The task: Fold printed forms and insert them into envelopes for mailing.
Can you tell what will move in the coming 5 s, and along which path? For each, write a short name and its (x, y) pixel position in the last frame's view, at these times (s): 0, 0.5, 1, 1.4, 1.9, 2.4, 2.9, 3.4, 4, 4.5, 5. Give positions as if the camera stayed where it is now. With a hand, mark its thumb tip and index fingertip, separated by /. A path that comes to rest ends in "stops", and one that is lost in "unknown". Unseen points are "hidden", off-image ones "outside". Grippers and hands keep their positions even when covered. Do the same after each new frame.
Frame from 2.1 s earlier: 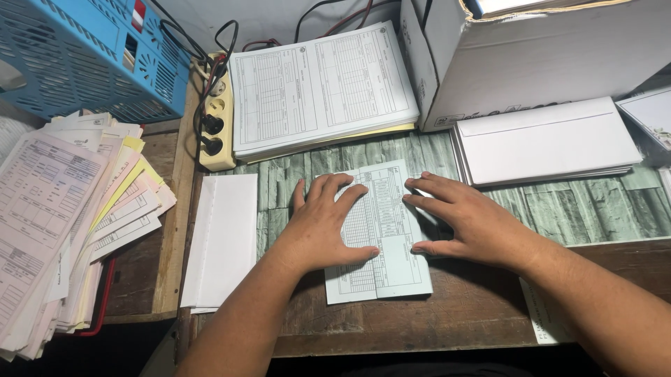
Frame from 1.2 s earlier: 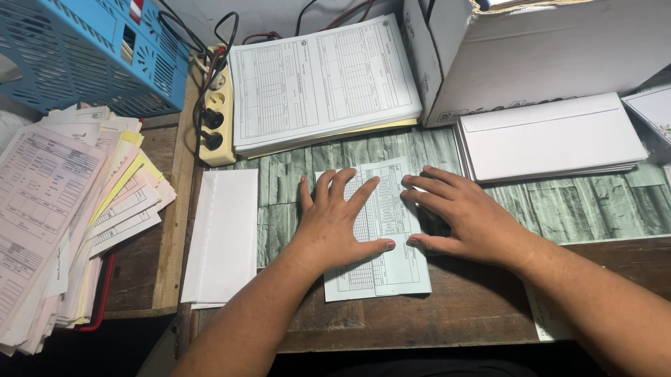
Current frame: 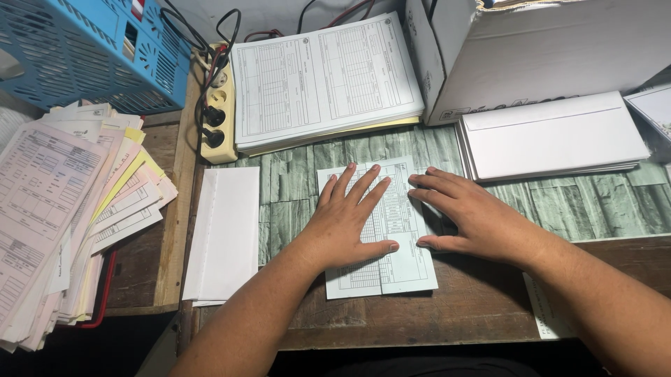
pale green printed form: (379, 228) (380, 231) (377, 230) (376, 231) (377, 231) (377, 228) (380, 226) (398, 171) (380, 213) (386, 207) (395, 208)
left hand: (398, 247)/(386, 181) (401, 263)/(389, 182) (400, 263)/(388, 177) (395, 285)/(389, 178) (400, 288)/(388, 181) (400, 287)/(387, 180) (401, 284)/(389, 175) (396, 217)/(362, 137) (346, 168)/(342, 182) (335, 164)/(348, 164) (391, 220)/(389, 200)
right hand: (415, 246)/(410, 196) (407, 226)/(407, 177) (432, 317)/(418, 247) (446, 365)/(425, 292) (399, 257)/(403, 191) (394, 249)/(403, 184) (405, 229)/(425, 147) (441, 188)/(452, 139) (432, 212)/(411, 208) (411, 231)/(402, 199) (418, 230)/(406, 191)

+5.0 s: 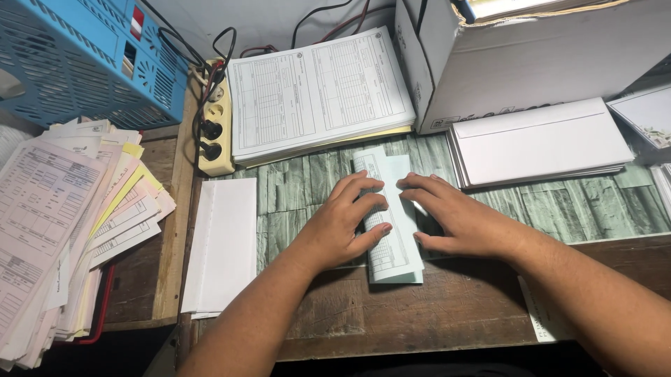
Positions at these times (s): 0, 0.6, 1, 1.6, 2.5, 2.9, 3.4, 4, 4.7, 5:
pale green printed form: (390, 216) (386, 218) (388, 219) (389, 220) (388, 220) (388, 219) (388, 221) (398, 227) (397, 229) (403, 232)
left hand: (387, 228)/(384, 209) (387, 235)/(374, 187) (392, 246)/(384, 192) (400, 249)/(396, 192) (401, 255)/(399, 188) (402, 256)/(398, 188) (406, 261)/(372, 171) (399, 295)/(377, 207) (399, 313)/(392, 231) (422, 222)/(389, 168)
right hand: (414, 237)/(401, 199) (415, 240)/(403, 183) (415, 242)/(408, 177) (415, 244)/(407, 178) (414, 245)/(403, 183) (412, 244)/(401, 189) (410, 249)/(401, 191) (405, 242)/(404, 193) (409, 229)/(402, 187) (415, 223)/(404, 191)

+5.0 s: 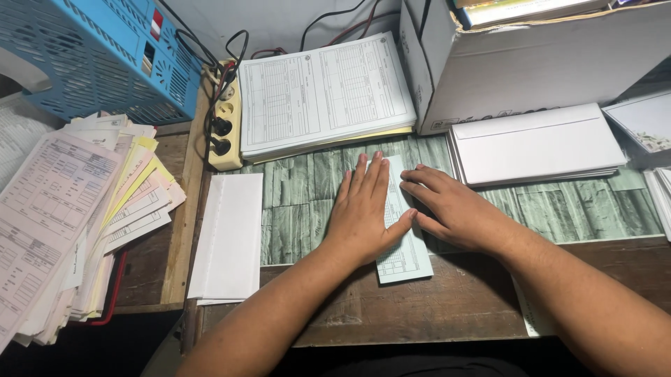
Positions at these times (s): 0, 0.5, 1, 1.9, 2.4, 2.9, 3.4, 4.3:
pale green printed form: (396, 220) (396, 219) (398, 216) (374, 175) stops
white envelope: (537, 143) (537, 143) (533, 139) (454, 176) (432, 221) (422, 231) (430, 227) (399, 208)
left hand: (416, 214)/(387, 163) (423, 221)/(382, 165) (416, 211)/(386, 161) (428, 236)/(424, 191) (409, 209)/(409, 221) (355, 197)/(382, 185) (336, 171)/(409, 159) (375, 197)/(370, 151)
right hand: (411, 216)/(401, 186) (489, 189)/(485, 162) (545, 175)/(531, 169) (462, 207)/(470, 202) (440, 210)/(438, 150) (441, 203)/(422, 162) (430, 203)/(412, 161) (428, 195)/(422, 161)

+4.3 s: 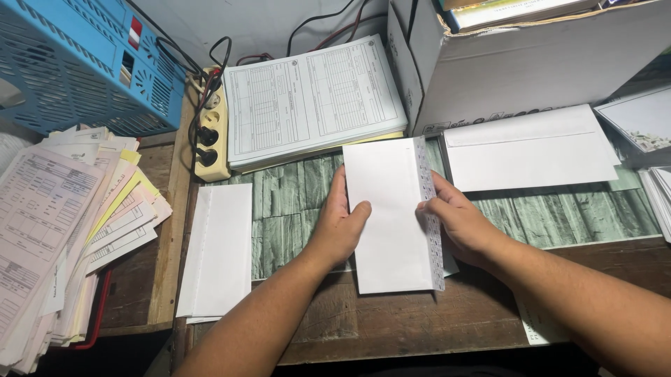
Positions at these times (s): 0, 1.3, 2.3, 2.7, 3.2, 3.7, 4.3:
pale green printed form: (449, 262) (449, 262) (420, 208) (427, 220) (425, 228) (509, 212) (460, 195)
white envelope: (392, 217) (395, 207) (361, 199) (361, 199) (364, 198) (361, 192) (358, 189)
left hand: (366, 208)/(360, 161) (397, 238)/(355, 151) (360, 212)/(332, 145) (362, 212)/(332, 146) (359, 209)/(330, 146) (365, 203)/(324, 144) (365, 194)/(316, 142)
right hand: (422, 203)/(414, 168) (400, 225)/(392, 200) (435, 231)/(391, 219) (435, 249)/(400, 223) (422, 253)/(424, 225) (495, 181)/(487, 151) (482, 184)/(430, 145)

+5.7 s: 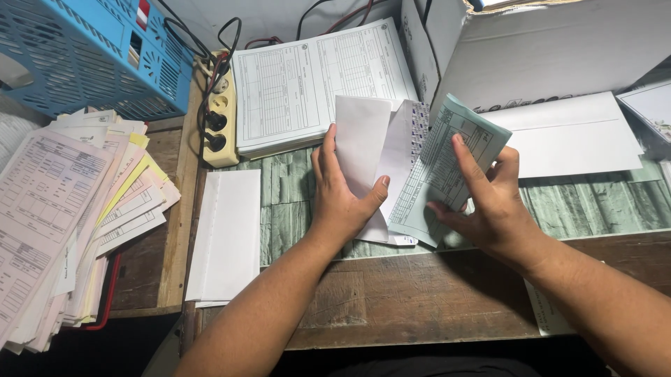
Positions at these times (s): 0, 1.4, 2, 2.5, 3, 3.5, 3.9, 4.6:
pale green printed form: (448, 173) (432, 191) (431, 185) (434, 189) hidden hidden hidden hidden
white envelope: (372, 170) (380, 169) (391, 180) (404, 187) (411, 191) (406, 184) stops
left hand: (386, 183)/(331, 127) (401, 196)/(338, 128) (369, 180)/(347, 139) (387, 188)/(374, 146) (408, 205)/(380, 143) (393, 194)/(362, 140) (400, 202)/(366, 141) (413, 238)/(381, 152)
right hand: (436, 205)/(456, 140) (443, 192)/(434, 155) (448, 189)/(450, 132) (442, 191)/(448, 152) (440, 194)/(438, 164) (448, 179)/(458, 153) (459, 178)/(431, 202) (444, 229)/(411, 198)

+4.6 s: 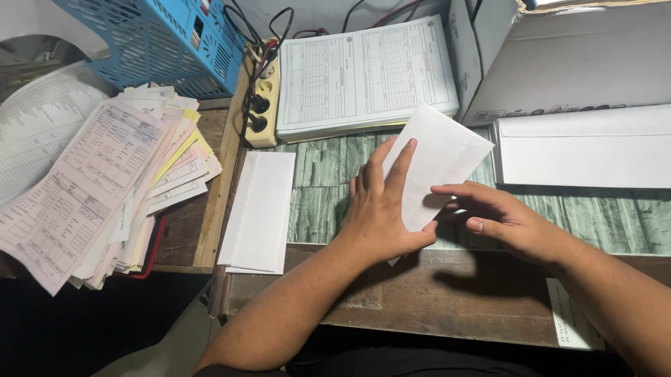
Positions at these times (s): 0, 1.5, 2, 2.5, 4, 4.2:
white envelope: (430, 173) (416, 177) (424, 175) (449, 198) (425, 229) (439, 238)
small stack of white envelopes: (259, 212) (277, 211) (298, 219) (308, 223) (364, 233) (378, 237)
left hand: (434, 229)/(412, 142) (314, 194)/(269, 157) (336, 221)/(298, 153) (343, 240)/(315, 164) (361, 224)/(306, 188) (357, 215)/(327, 177)
right hand: (466, 222)/(436, 191) (465, 198)/(452, 160) (477, 190)/(463, 158) (492, 171)/(514, 116) (440, 248)/(416, 208) (437, 249)/(420, 208)

